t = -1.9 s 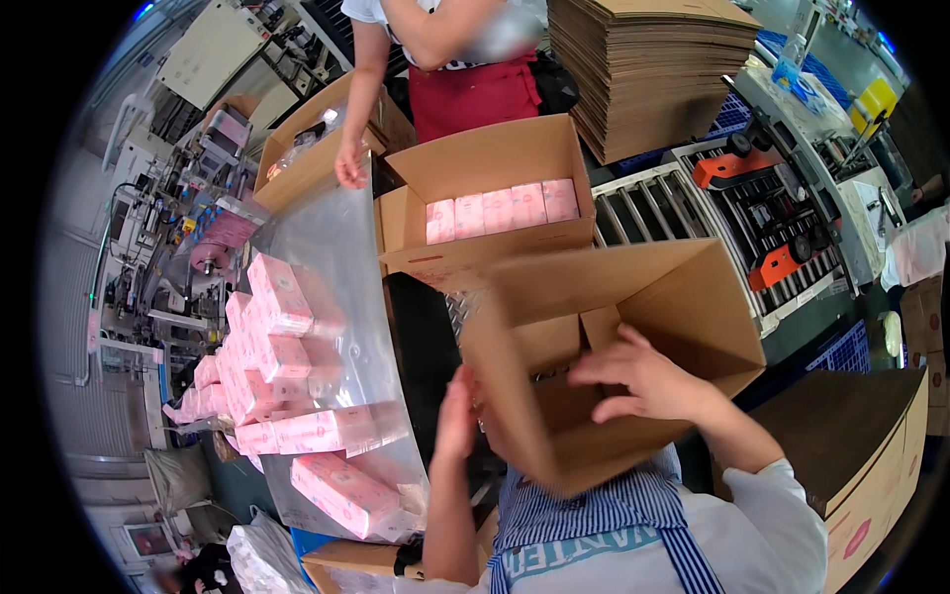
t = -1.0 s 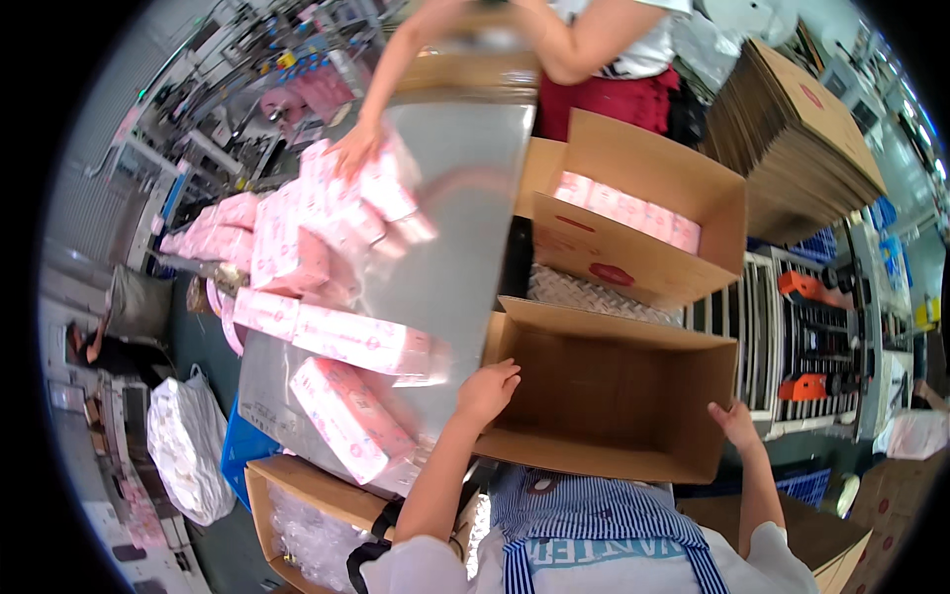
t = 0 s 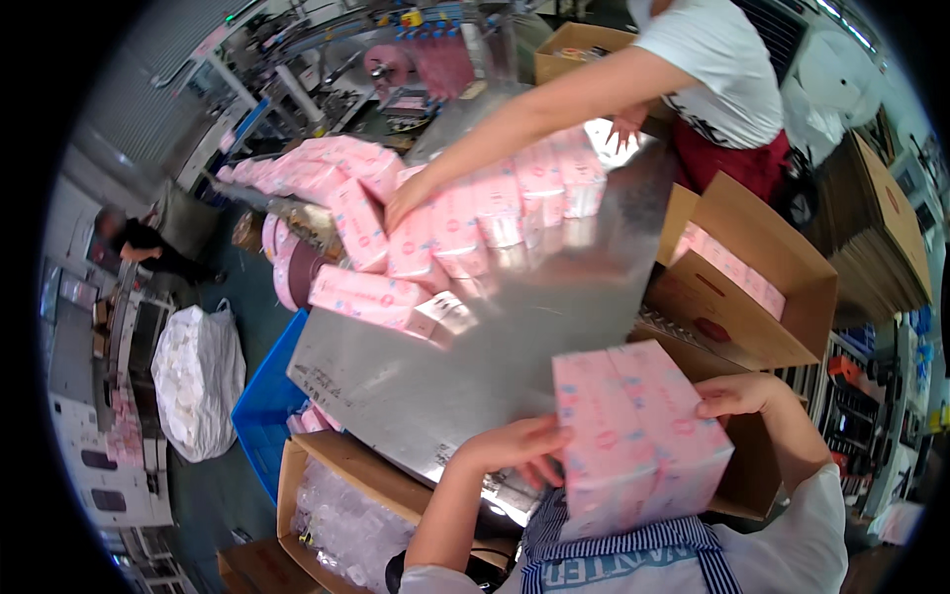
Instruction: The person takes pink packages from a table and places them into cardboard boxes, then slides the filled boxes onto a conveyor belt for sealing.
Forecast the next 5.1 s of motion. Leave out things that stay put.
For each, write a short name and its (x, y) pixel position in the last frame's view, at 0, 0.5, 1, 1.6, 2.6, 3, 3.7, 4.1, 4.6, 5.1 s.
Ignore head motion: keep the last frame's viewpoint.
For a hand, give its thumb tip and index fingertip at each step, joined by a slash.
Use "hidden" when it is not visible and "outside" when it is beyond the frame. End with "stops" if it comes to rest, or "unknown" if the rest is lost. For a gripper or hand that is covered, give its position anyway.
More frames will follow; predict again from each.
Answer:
two pink tissue packs: (638, 434) (626, 410) stops
three pink tissue packs: hidden hidden (408, 252) (459, 321) (704, 415) (706, 425) (691, 429) stops
clear plastic adhesive hooks: hidden hidden hidden hidden hidden hidden hidden hidden (343, 508) (410, 464)
left hand: (570, 429)/(572, 424) (603, 430)/(596, 407) (389, 297)/(344, 276) (407, 327)/(403, 327) (627, 463)/(628, 426) (677, 439)/(675, 420) (465, 404)/(459, 393) (350, 496)/(352, 507) (361, 497)/(350, 508) (399, 478)/(378, 472)
right hand: (695, 414)/(670, 406) (632, 439)/(649, 413) (591, 348)/(587, 332) (510, 305)/(517, 288) (737, 462)/(762, 420) (703, 449)/(716, 414) (703, 446)/(715, 416) (701, 405)/(706, 402) (675, 410)/(672, 405) (611, 403)/(607, 390)

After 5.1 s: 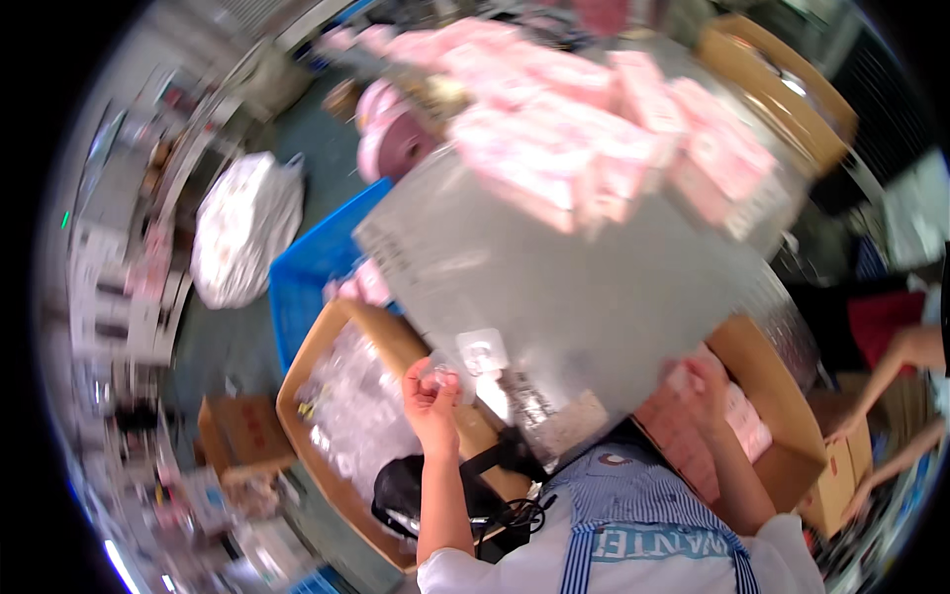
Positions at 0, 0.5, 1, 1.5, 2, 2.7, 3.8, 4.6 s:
clear plastic adhesive hooks: (468, 364) (678, 388) (648, 406) (628, 426) hidden hidden hidden hidden
three pink tissue packs: hidden hidden hidden hidden hidden (582, 165) (613, 291) (749, 423)
left hand: (450, 376)/(428, 361) (675, 389)/(665, 359) (655, 410)/(645, 384) (668, 415)/(660, 386) (367, 419)/(344, 404) (543, 111)/(514, 104) (525, 370)/(519, 333) (677, 393)/(663, 372)
right hand: (684, 378)/(686, 364) (723, 420)/(722, 414) (660, 436)/(658, 439) (699, 432)/(701, 422) (687, 423)/(682, 410) (696, 315)/(730, 258) (672, 340)/(685, 282) (753, 458)/(737, 448)

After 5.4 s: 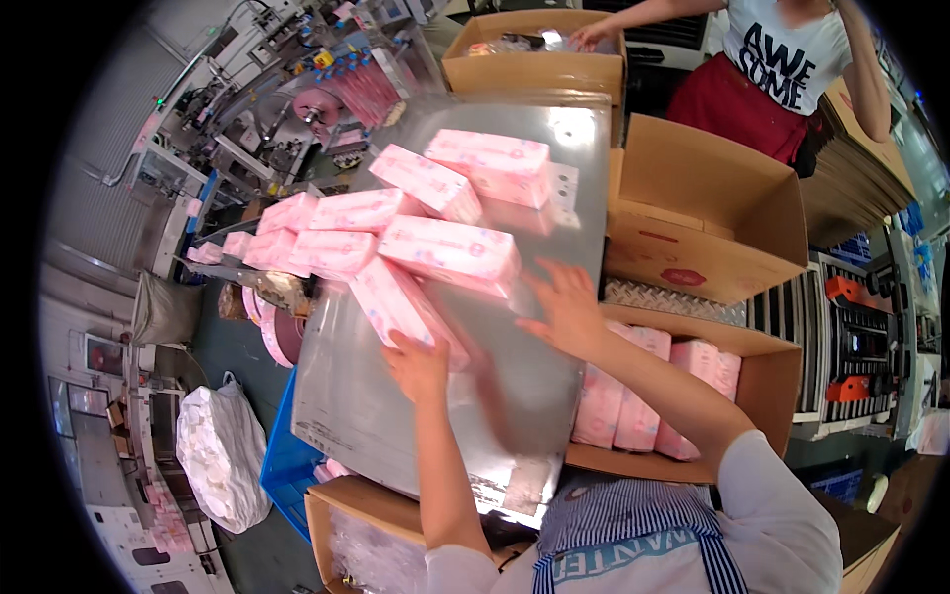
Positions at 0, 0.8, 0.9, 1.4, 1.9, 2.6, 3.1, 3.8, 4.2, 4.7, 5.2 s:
brown cardboard box: (680, 394) (680, 394) (680, 394) (680, 394) (680, 394) (747, 387) (751, 391) (759, 375) (762, 386) (839, 333) (875, 330)
two pink tissue packs: (423, 285) (521, 334) (591, 316) (709, 402) (691, 395) (727, 386) (727, 386) (727, 386) hidden hidden hidden
left hand: (442, 343)/(396, 325) (519, 402)/(499, 366) (583, 417)/(576, 377) (694, 448)/(687, 399) (691, 436)/(701, 394) (652, 410)/(652, 383) (694, 421)/(695, 387) (676, 400)/(644, 374) (657, 391)/(646, 396) (779, 337)/(760, 314) (827, 331)/(817, 301)
right hand: (532, 320)/(535, 271) (571, 380)/(581, 312) (650, 411)/(683, 337) (739, 450)/(770, 422) (725, 446)/(729, 424) (813, 403)/(819, 393) (767, 476)/(772, 433) (791, 344)/(799, 330) (796, 389)/(808, 383) (861, 316)/(863, 318) (839, 358)/(854, 351)

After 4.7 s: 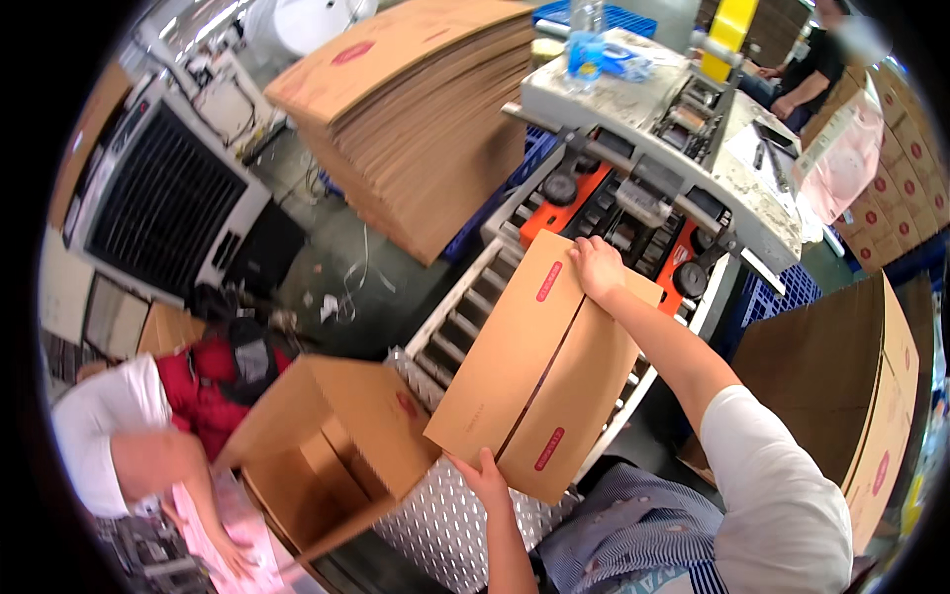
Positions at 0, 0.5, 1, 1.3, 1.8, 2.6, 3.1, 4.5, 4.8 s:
brown cardboard box: (543, 364) (601, 266) (617, 251) (649, 242) (649, 242) hidden hidden hidden hidden
brown cardboard box: (882, 408) (882, 408) (882, 408) (882, 408) (878, 430) (868, 521) outside (485, 574) outside
left hand: (484, 450)/(449, 447) (544, 343)/(497, 334) (535, 547)/(518, 529) (486, 571)/(474, 559) (478, 528)/(471, 514) outside/(621, 580) outside (402, 570)/(401, 552) outside/(430, 590)
right hand: (573, 256)/(581, 245) (591, 348)/(603, 311) (615, 319)/(618, 289) (694, 444)/(697, 422) (821, 521)/(834, 500) unknown

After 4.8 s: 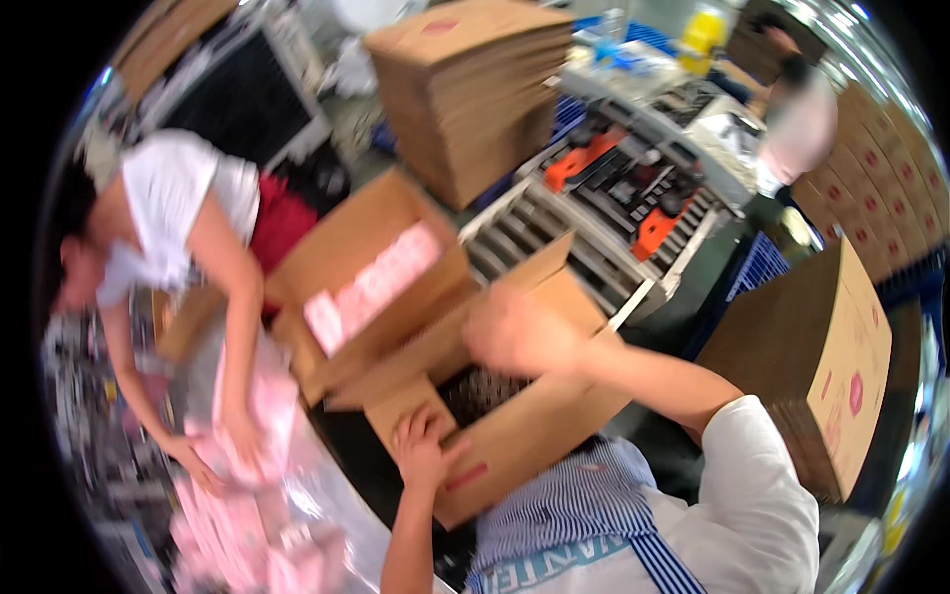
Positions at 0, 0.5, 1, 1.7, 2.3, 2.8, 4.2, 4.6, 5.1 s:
brown cardboard box: (482, 386) (482, 423) (548, 362) (516, 408) (453, 448) (442, 452) stops
three pink tissue packs: hidden hidden hidden (256, 557) (256, 557) (256, 557) (419, 512) (435, 464) (441, 470)
left hand: (462, 447)/(440, 424) (416, 455)/(373, 442) (424, 437)/(447, 421) (441, 494)/(437, 491) (382, 517)/(368, 509) (370, 577)/(357, 590) (348, 526)/(389, 528) (436, 481)/(414, 471) (469, 493)/(465, 486)
right hand: (498, 360)/(483, 342) (572, 314)/(565, 298) (652, 275)/(658, 293) (607, 316)/(602, 302) (544, 367)/(550, 354) (237, 501)/(226, 496) (422, 420)/(447, 429) (460, 432)/(471, 424) (464, 447)/(473, 438)

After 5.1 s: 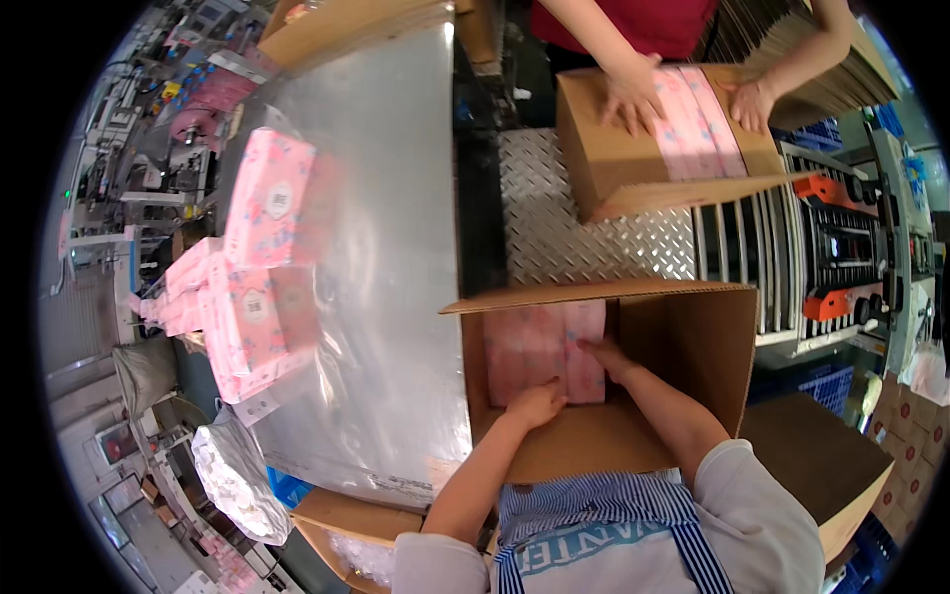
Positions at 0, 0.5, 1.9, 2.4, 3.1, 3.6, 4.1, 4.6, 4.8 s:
two pink tissue packs: (245, 324) (248, 316) (665, 350) (642, 336) (642, 324) stops
clear plastic adhesive hooks: hidden hidden hidden hidden hidden (384, 535) (339, 522) (407, 451) (352, 509)
left hand: (561, 399)/(555, 383) (243, 363)/(232, 366) (620, 387)/(615, 357) (500, 391)/(493, 369) (388, 554)/(388, 571) (383, 525)/(385, 531) (358, 532)/(349, 535) (429, 460)/(411, 461) (362, 508)/(360, 512)
right hand: (580, 343)/(585, 335) (549, 322)/(544, 305) (681, 401)/(728, 351) (637, 297)/(636, 280) (640, 323)/(636, 311) (602, 350)/(598, 339) (506, 394)/(497, 385) (545, 400)/(543, 394) (571, 399)/(572, 394)

